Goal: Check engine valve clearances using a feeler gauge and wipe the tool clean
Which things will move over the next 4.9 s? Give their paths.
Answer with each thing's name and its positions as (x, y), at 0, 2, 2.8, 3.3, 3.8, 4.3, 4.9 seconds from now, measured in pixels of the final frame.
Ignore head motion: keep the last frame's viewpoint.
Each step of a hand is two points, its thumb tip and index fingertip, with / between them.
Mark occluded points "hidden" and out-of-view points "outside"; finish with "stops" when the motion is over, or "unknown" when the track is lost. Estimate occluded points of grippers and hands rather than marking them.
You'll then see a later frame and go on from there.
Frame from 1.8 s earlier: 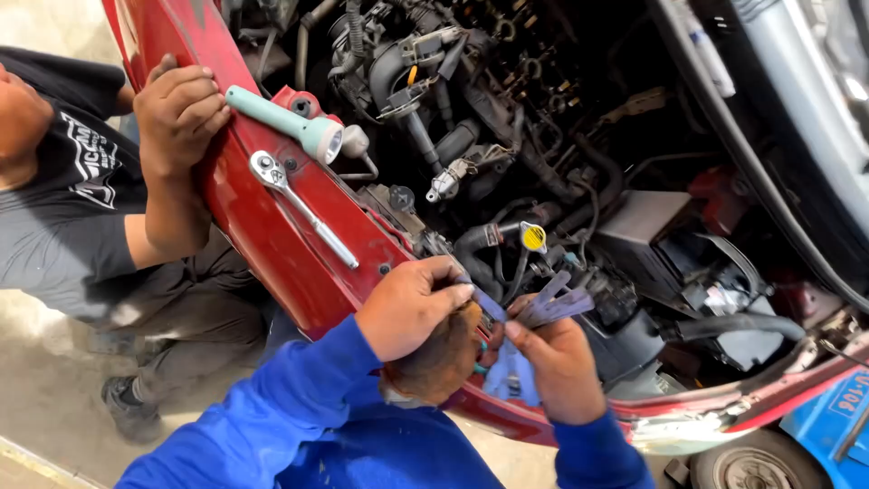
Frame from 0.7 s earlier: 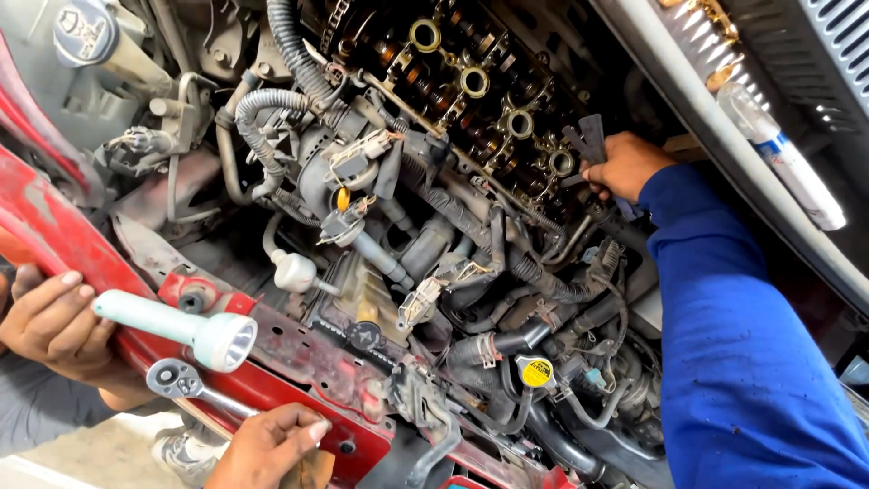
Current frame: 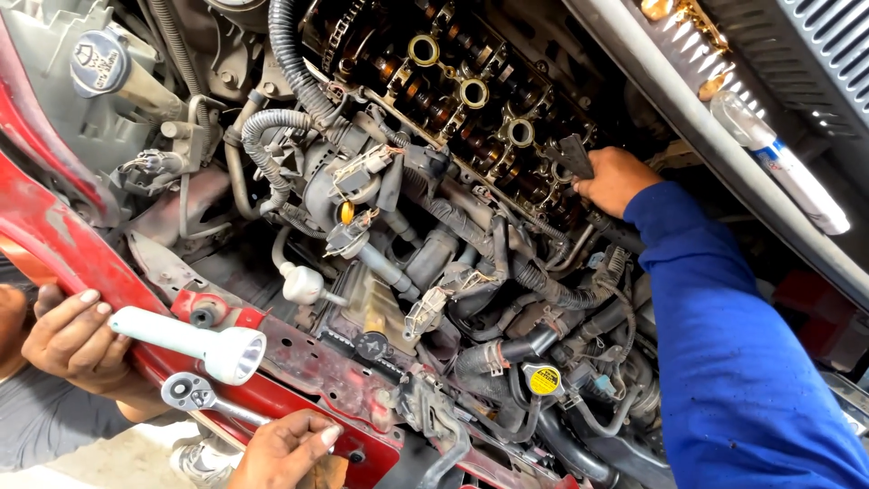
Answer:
metal feeler gauge set: (578, 163) (558, 164) (562, 167) (565, 169) (624, 165) outside outside
brown stained rag: (327, 474) hidden hidden hidden (317, 474) outside outside
right hand: (576, 187)/(583, 184) (556, 188)/(554, 157) (574, 195)/(576, 175) (609, 155)/(614, 135) (622, 188)/(635, 193) outside outside

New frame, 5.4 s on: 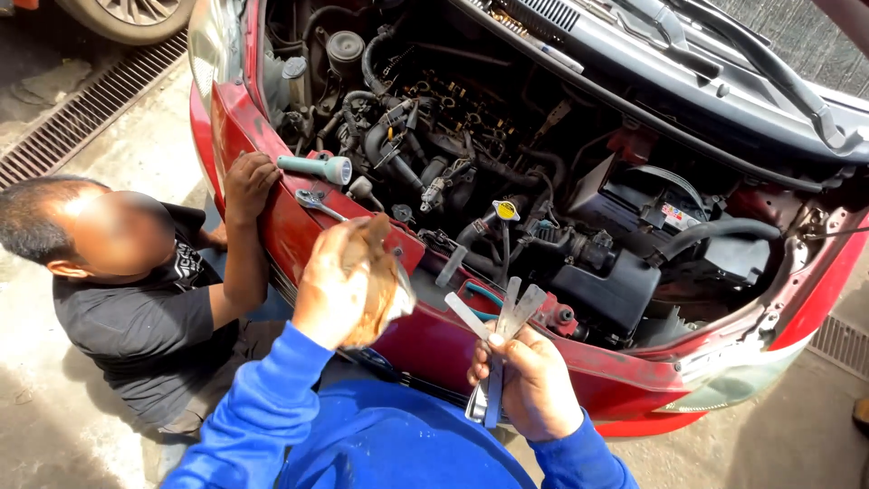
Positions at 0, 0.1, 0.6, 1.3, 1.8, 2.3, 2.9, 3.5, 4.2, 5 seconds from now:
metal feeler gauge set: (498, 346) (494, 350) (513, 330) (500, 322) (501, 322) (503, 317) (503, 328) (493, 332) (489, 344) (477, 363)
brown stained rag: (377, 285) (391, 322) (411, 458) (408, 446) (409, 445) (417, 444) (421, 438) (413, 432) (419, 387) (382, 442)
left hand: (355, 271)/(364, 223) (399, 300)/(397, 269) (462, 384)/(432, 400) (437, 360)/(418, 381) (447, 368)/(434, 382) (461, 378)/(468, 348) (444, 355)/(455, 350) (430, 356)/(409, 375) (448, 328)/(460, 272) (452, 382)/(455, 368)
right hand: (490, 342)/(488, 338) (500, 356)/(482, 337) (524, 338)/(523, 332) (501, 336)/(491, 302) (488, 354)/(488, 303) (488, 346)/(491, 302) (483, 356)/(489, 322) (506, 344)/(478, 314) (497, 320)/(486, 320) (474, 337)/(465, 342)

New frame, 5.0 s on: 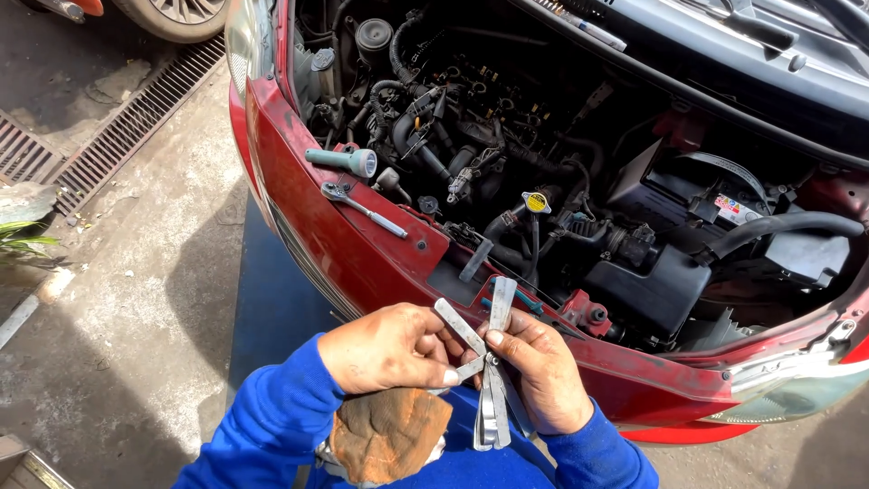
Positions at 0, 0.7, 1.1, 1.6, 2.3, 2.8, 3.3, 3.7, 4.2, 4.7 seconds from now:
metal feeler gauge set: (489, 360) (478, 343) (464, 300) (565, 153) (550, 121) (548, 123) (543, 131) (493, 204) (482, 299) (473, 371)
brown stained rag: (387, 435) (406, 406) (400, 362) (396, 293) (394, 276) (394, 277) (386, 275) (424, 160) (393, 285) (406, 342)
left hand: (460, 380)/(465, 364) (438, 316)/(437, 336) (424, 279)/(425, 303) (406, 241)/(399, 255) (401, 252)/(392, 265) (400, 256)/(390, 266) (398, 241)/(390, 255) (430, 162)/(411, 147) (407, 262)/(402, 236) (428, 310)/(438, 297)
right hand: (487, 333)/(478, 338) (478, 322)/(475, 326) (459, 295)/(456, 292) (555, 158)/(558, 159) (560, 128)/(555, 132) (557, 131)/(555, 132) (538, 136)/(541, 130) (475, 208)/(486, 206) (469, 297)/(479, 296) (449, 341)/(463, 338)

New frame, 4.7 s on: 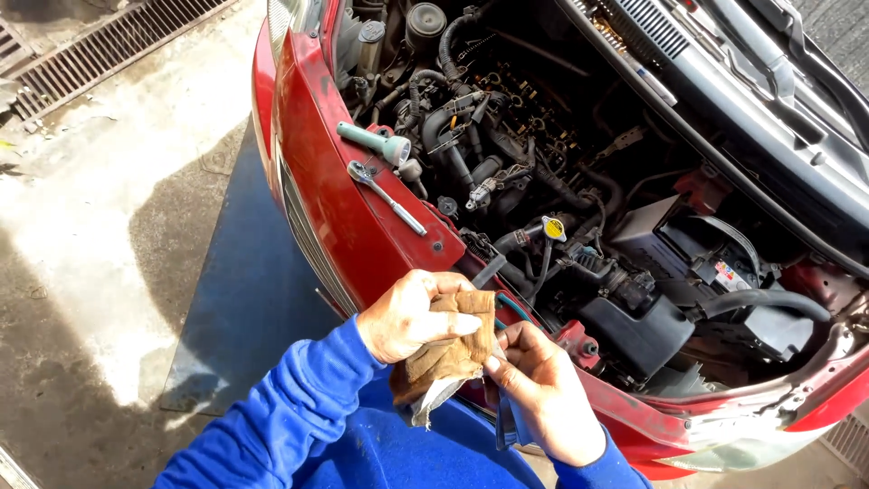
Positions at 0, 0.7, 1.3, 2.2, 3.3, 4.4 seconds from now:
metal feeler gauge set: (505, 394) (501, 372) (493, 371) (492, 353) (499, 355) (526, 330)
brown stained rag: (444, 353) (442, 360) (432, 359) (419, 348) (391, 298) (415, 384)
left hand: (475, 326)/(482, 313) (457, 314)/(468, 325) (451, 312)/(458, 323) (441, 307)/(450, 302) (378, 256)/(412, 250) (475, 311)/(473, 322)
right hand: (486, 360)/(498, 358) (508, 343)/(505, 358) (492, 366)/(495, 362) (506, 338)/(493, 327) (497, 342)/(511, 349) (530, 304)/(522, 306)

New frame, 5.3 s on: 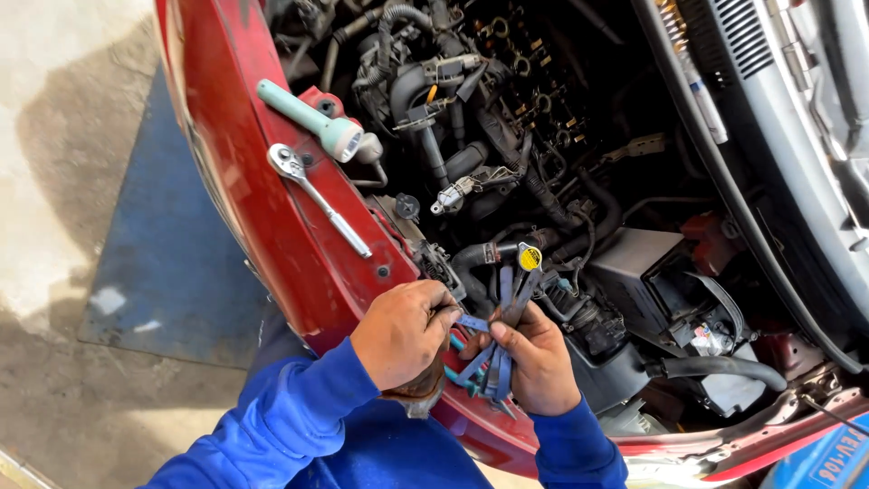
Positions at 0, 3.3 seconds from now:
metal feeler gauge set: (502, 330) (585, 126)
left hand: (457, 313)/(451, 321) (339, 314)/(317, 321)
right hand: (495, 327)/(496, 324) (585, 139)/(590, 134)

